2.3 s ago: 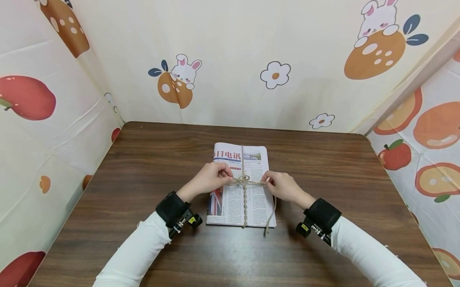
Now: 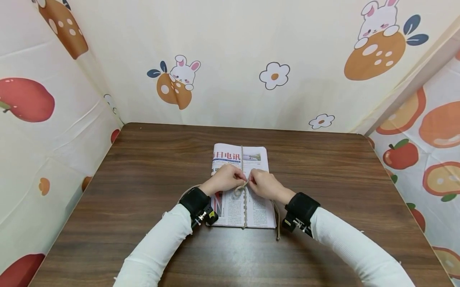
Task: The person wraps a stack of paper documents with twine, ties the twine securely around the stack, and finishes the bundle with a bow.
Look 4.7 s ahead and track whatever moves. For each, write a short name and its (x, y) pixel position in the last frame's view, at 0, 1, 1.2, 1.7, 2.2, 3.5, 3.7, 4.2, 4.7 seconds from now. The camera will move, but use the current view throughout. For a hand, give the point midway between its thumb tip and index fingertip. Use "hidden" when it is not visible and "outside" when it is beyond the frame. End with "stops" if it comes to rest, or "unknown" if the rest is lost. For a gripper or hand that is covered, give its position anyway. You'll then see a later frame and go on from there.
left hand: (246, 183) (241, 181) (241, 180) (238, 178) (238, 179) (228, 176) (227, 176) (222, 177) unknown
right hand: (251, 183) (247, 183) (245, 184) (246, 182) (243, 186) (258, 175) (258, 174) (262, 173) unknown

